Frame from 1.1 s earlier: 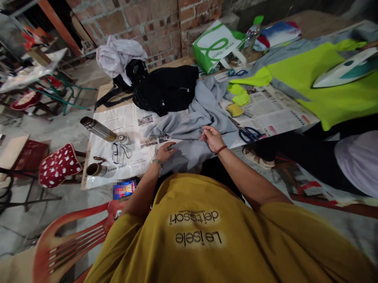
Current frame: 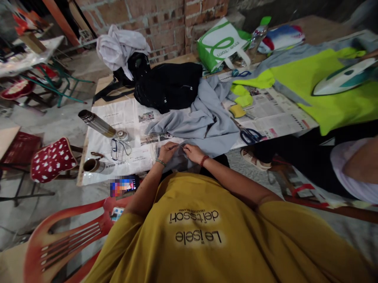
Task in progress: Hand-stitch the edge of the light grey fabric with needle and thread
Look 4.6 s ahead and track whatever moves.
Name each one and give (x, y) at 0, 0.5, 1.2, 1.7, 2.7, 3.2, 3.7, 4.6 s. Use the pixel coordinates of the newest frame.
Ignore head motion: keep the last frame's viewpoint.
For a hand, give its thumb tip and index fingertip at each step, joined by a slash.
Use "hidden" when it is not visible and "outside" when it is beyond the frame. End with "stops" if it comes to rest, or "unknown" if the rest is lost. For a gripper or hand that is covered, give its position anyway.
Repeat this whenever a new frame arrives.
light grey fabric garment: (198, 123) (197, 123) (196, 123) (198, 122) (197, 121) (202, 116) (204, 113) (197, 119)
sewing needle with thread: (182, 147) (181, 146) (181, 149) (184, 142) (179, 138) (180, 117) (188, 118) (193, 130)
left hand: (179, 146)/(179, 146) (178, 147)/(178, 146) (179, 147)/(180, 147) (178, 148)/(180, 148) (177, 147)/(178, 146) (178, 147)/(179, 148) (178, 147)/(178, 148) (170, 150)/(173, 150)
right hand: (184, 149)/(182, 151) (182, 148)/(180, 149) (181, 150)/(180, 152) (184, 140)/(185, 145) (180, 135)/(180, 136) (179, 118)/(180, 117) (186, 117)/(188, 118) (191, 131)/(192, 131)

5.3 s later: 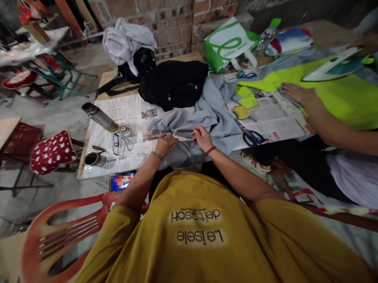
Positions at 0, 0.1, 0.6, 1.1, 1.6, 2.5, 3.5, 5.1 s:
sewing needle with thread: (194, 130) (196, 127) hidden hidden hidden hidden hidden (180, 148)
left hand: (176, 142)/(177, 142) (177, 136)/(179, 136) (174, 143)/(174, 146) (178, 157)/(180, 157) (178, 158)/(181, 159) (179, 158)/(180, 158) (180, 156)/(183, 156) (181, 148)/(179, 151)
right hand: (193, 130)/(192, 131) (195, 127)/(194, 127) (192, 134)/(189, 131) (193, 152)/(188, 151) (196, 161)/(192, 161) (189, 157)/(185, 157) (183, 149)/(184, 153) (182, 149)/(180, 151)

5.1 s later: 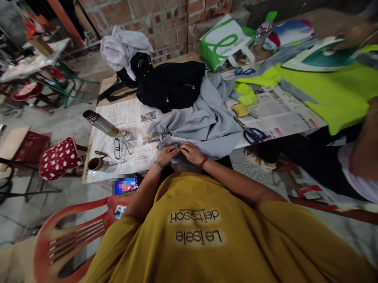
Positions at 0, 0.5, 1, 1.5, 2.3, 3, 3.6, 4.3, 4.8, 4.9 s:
sewing needle with thread: (180, 149) (183, 142) (204, 119) (187, 147) (181, 156) (180, 154) (179, 154) (179, 154) (179, 142) (177, 146)
left hand: (180, 149)/(179, 152) (179, 152)/(173, 157) (178, 153)/(175, 156) stops
right hand: (181, 149)/(180, 152) (182, 142)/(184, 143) (201, 118)/(203, 121) (184, 149)/(187, 149) (182, 158)/(181, 161) (181, 157)/(179, 161) (180, 155)/(177, 158) (179, 155)/(177, 158) (181, 142)/(182, 146) (178, 147)/(179, 150)

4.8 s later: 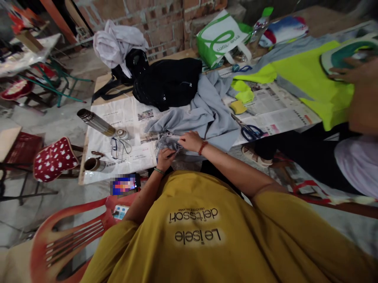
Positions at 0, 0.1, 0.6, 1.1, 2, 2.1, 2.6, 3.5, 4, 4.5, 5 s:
sewing needle with thread: (178, 141) (175, 145) (175, 143) (182, 130) (189, 130) (185, 139) (186, 147) hidden hidden hidden hidden
left hand: (175, 153)/(176, 153) (175, 153)/(175, 153) (176, 152)/(175, 150) (176, 153)/(175, 154) (172, 154)/(174, 155) (172, 155)/(174, 155) (172, 157)/(175, 156) (161, 130)/(164, 130) (174, 161)/(176, 155) (180, 160)/(183, 161) (181, 159)/(183, 161)
right hand: (179, 141)/(180, 144) (176, 146)/(178, 149) (177, 145)/(175, 146) (181, 130)/(182, 131) (189, 129)/(189, 130) (185, 140)/(185, 140) (186, 149)/(182, 149) (202, 116)/(197, 113) (203, 153)/(197, 152) (194, 156)/(189, 156) (192, 158)/(191, 160)

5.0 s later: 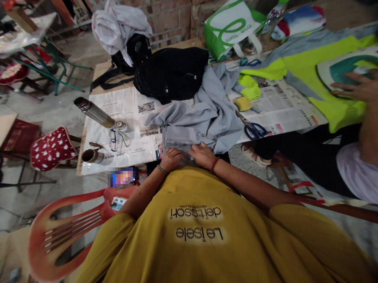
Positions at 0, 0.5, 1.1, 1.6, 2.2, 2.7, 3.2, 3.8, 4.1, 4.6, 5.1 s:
sewing needle with thread: hidden hidden hidden hidden (188, 143) (182, 147) (181, 141) (182, 129) (180, 126) (189, 120) (193, 124)
left hand: (181, 155)/(183, 156) (182, 154)/(183, 155) (182, 151)/(183, 151) (180, 148)/(182, 148) (180, 149)/(179, 151) (179, 146)/(178, 150) (178, 144)/(178, 146) (177, 146)/(179, 147) (177, 146)/(179, 147) (178, 148)/(178, 146) (174, 146)/(174, 146)
right hand: (193, 154)/(191, 156) (188, 152)/(182, 148) (184, 144)/(185, 149) (185, 141)/(185, 146) (191, 146)/(187, 147) (182, 149)/(181, 149) (181, 143)/(179, 144) (180, 130)/(182, 131) (178, 127)/(181, 127) (187, 119)/(188, 121) (193, 123)/(190, 123)

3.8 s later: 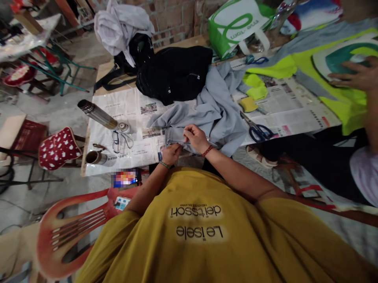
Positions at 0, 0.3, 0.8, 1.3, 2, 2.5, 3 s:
sewing needle with thread: (184, 131) (182, 128) (191, 122) (195, 127) (187, 173) (188, 158) (183, 152)
right hand: (182, 132)/(183, 133) (180, 129)/(183, 129) (189, 122)/(190, 123) (195, 127)/(192, 126) (190, 174)/(187, 177) (191, 161)/(186, 162) (185, 153)/(181, 154)

